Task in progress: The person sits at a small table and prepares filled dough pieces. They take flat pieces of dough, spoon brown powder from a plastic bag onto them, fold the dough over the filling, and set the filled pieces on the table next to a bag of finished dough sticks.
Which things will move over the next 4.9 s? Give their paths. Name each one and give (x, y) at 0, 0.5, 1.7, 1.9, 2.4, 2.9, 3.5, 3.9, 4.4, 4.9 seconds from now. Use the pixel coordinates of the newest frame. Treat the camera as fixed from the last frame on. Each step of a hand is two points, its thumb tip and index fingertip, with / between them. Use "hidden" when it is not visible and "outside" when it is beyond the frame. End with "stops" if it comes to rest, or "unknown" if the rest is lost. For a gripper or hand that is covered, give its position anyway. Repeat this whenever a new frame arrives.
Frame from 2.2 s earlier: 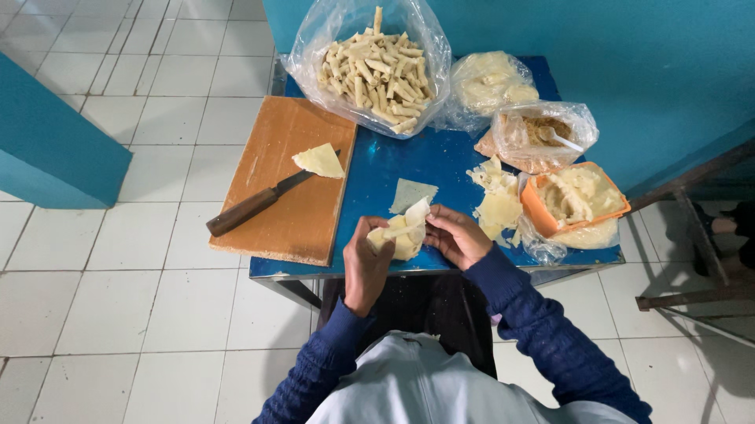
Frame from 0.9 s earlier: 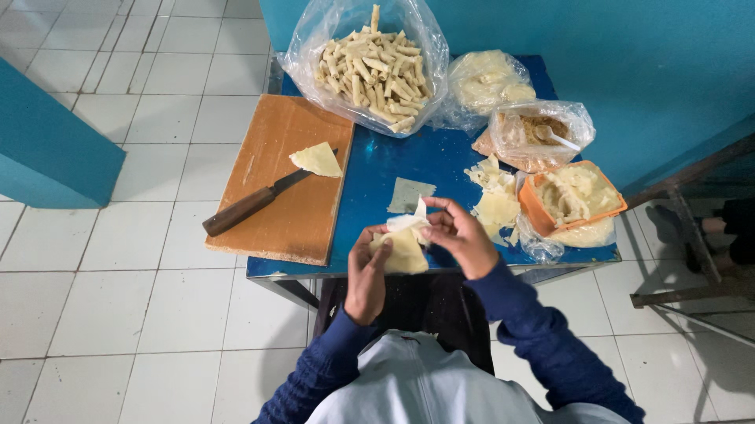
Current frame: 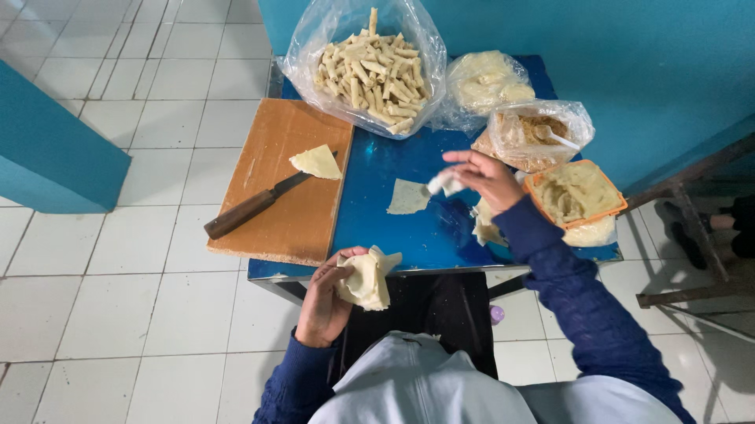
stack of dough wrappers: (366, 280) (361, 273) (298, 229) stops
thin triangular dough wrapper: (442, 181) (417, 232) stops
left hand: (349, 268)/(363, 252) (346, 260)/(361, 239) (358, 243)/(362, 224) (410, 241)/(412, 230) (406, 242)/(398, 229) (409, 240)/(398, 225) (409, 244)/(401, 207) (410, 239)/(398, 206) (413, 237)/(399, 207) (400, 211)/(399, 209)
right hand: (456, 172)/(444, 158) (442, 235)/(424, 207) (416, 250)/(415, 220) (433, 245)/(424, 219) (549, 238)/(555, 222) (455, 246)/(445, 222) (444, 236)/(414, 216) (455, 224)/(434, 202) (438, 186)/(405, 173) (433, 179)/(407, 170)

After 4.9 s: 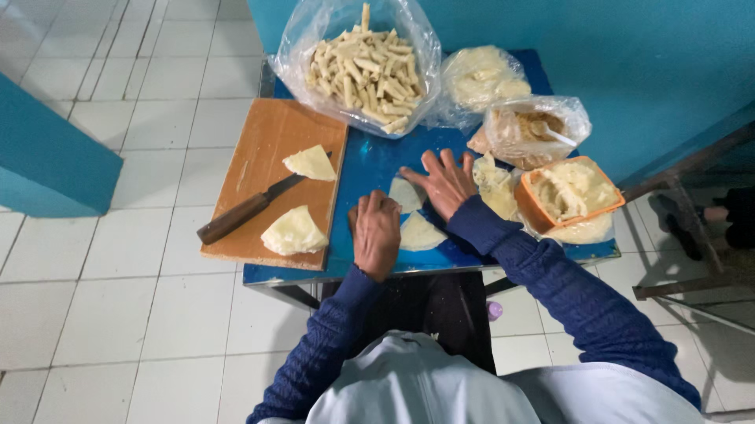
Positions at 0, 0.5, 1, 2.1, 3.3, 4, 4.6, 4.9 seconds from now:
thin four-sided dough wrapper: (406, 194) (406, 194) (406, 194) (406, 194) (395, 202) (392, 202) stops
white plastic spoon: (556, 135) (546, 131) (547, 127) (414, 205) (544, 139) stops
left hand: (397, 210)/(396, 209) (394, 202)/(388, 195) (383, 195)/(377, 181) (380, 210)/(363, 183) (386, 216)/(386, 204) (388, 219)/(390, 207) (388, 204)/(386, 203) (391, 212)/(385, 209)
right hand: (430, 177)/(404, 169) (568, 130)/(570, 123) (541, 123)/(539, 120) (440, 208)/(429, 204) (432, 218)/(420, 213) (402, 216)/(398, 202) (398, 205)/(399, 198) (396, 211)/(396, 203)

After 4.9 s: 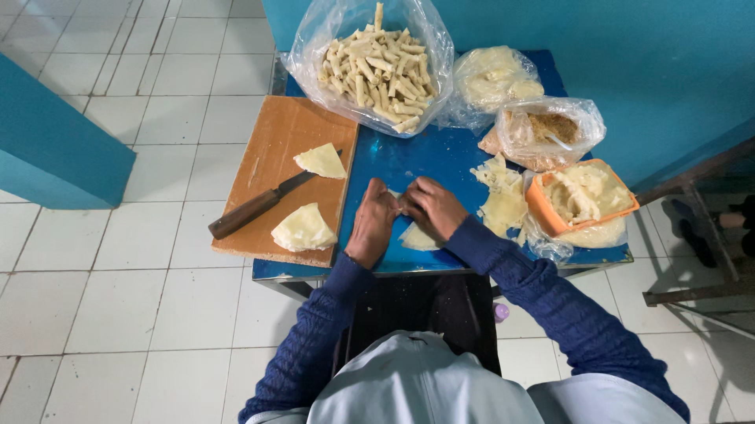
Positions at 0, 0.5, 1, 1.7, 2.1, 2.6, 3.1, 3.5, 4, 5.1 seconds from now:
thin four-sided dough wrapper: (396, 199) (394, 206) (390, 199) (385, 148) hidden hidden hidden hidden hidden hidden
white plastic spoon: (558, 141) (558, 141) (558, 141) (558, 141) (558, 141) (558, 141) (554, 134) (551, 130) (549, 125) (533, 161)
left hand: (399, 211)/(393, 208) (395, 211)/(393, 202) (384, 213)/(380, 204) (410, 236)/(400, 230) (411, 239)/(401, 232) (406, 239)/(398, 221) (402, 238)/(394, 227) (402, 243)/(394, 232) (402, 243)/(393, 234) (406, 241)/(400, 228)
right hand: (404, 210)/(405, 202) (404, 207)/(403, 202) (412, 208)/(394, 192) (396, 142)/(391, 102) (461, 158)/(445, 139) (447, 241)/(423, 211) (565, 136)/(549, 136) (559, 147)/(569, 144) (575, 128)/(567, 122) (559, 175)/(549, 172)

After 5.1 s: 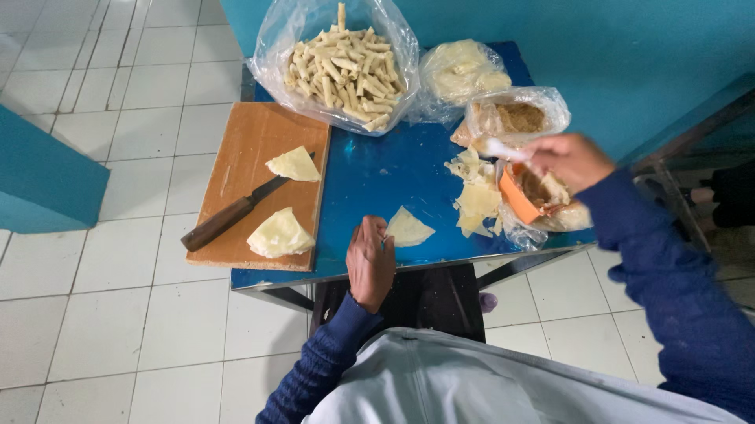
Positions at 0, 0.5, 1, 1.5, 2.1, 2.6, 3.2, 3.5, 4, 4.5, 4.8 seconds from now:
white plastic spoon: (507, 151) (427, 229) (427, 229) (519, 145) (516, 127) stops
left hand: (389, 238)/(381, 226) (391, 235)/(379, 220) (389, 235)/(381, 218) (394, 229)/(385, 213) (397, 238)/(393, 216) (398, 239)/(392, 217) (409, 252)/(401, 226) (399, 232)/(401, 229) (405, 243)/(401, 231) (395, 222)/(397, 222) (402, 230)/(400, 223)
right hand: (533, 162)/(524, 160) (444, 229)/(443, 229) (461, 238)/(447, 227) (536, 160)/(536, 149) (427, 232)/(435, 222) (423, 234)/(423, 221) (422, 233)/(421, 227) (414, 220)/(416, 216) (417, 235)/(411, 226) (410, 235)/(411, 224) (411, 225)/(411, 218)

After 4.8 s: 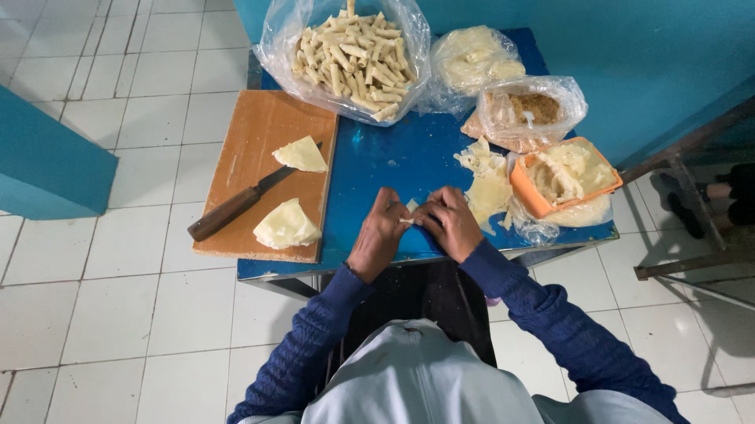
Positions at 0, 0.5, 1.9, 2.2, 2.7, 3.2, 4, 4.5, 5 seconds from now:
stack of dough wrappers: (285, 225) (285, 225) (300, 223) (327, 214) (372, 228) (373, 240) (290, 221) (282, 225) (282, 225)
small triangular dough wrapper: hidden hidden hidden hidden (408, 196) (425, 177) (403, 199) (412, 213) (410, 214)
left hand: (409, 222)/(407, 215) (405, 212)/(404, 209) (294, 227)/(274, 221) (326, 223)/(310, 206) (353, 228)/(357, 213) (355, 239)/(357, 228) (278, 218)/(257, 196) (413, 248)/(405, 215) (416, 252)/(410, 222)
right hand: (418, 218)/(418, 211) (424, 220)/(419, 207) (317, 213)/(308, 202) (336, 230)/(338, 205) (425, 190)/(420, 188) (448, 168)/(439, 167) (417, 207)/(410, 203) (441, 216)/(415, 196) (460, 197)/(425, 174)

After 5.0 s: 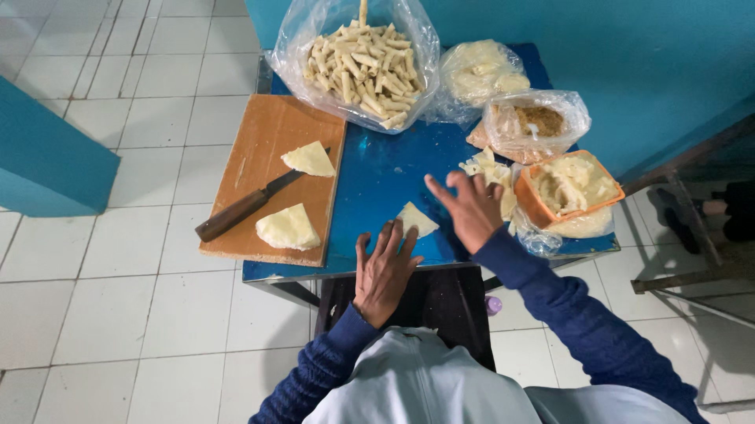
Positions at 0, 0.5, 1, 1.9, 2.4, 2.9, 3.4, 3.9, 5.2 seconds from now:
right hand: (463, 206)/(429, 182) (550, 142)/(533, 136) (552, 167)/(536, 166) (432, 217)/(409, 208) (534, 184)/(529, 171) (535, 192)/(522, 179) (458, 223)/(426, 209) (537, 186)/(518, 177) (524, 146)/(508, 138)

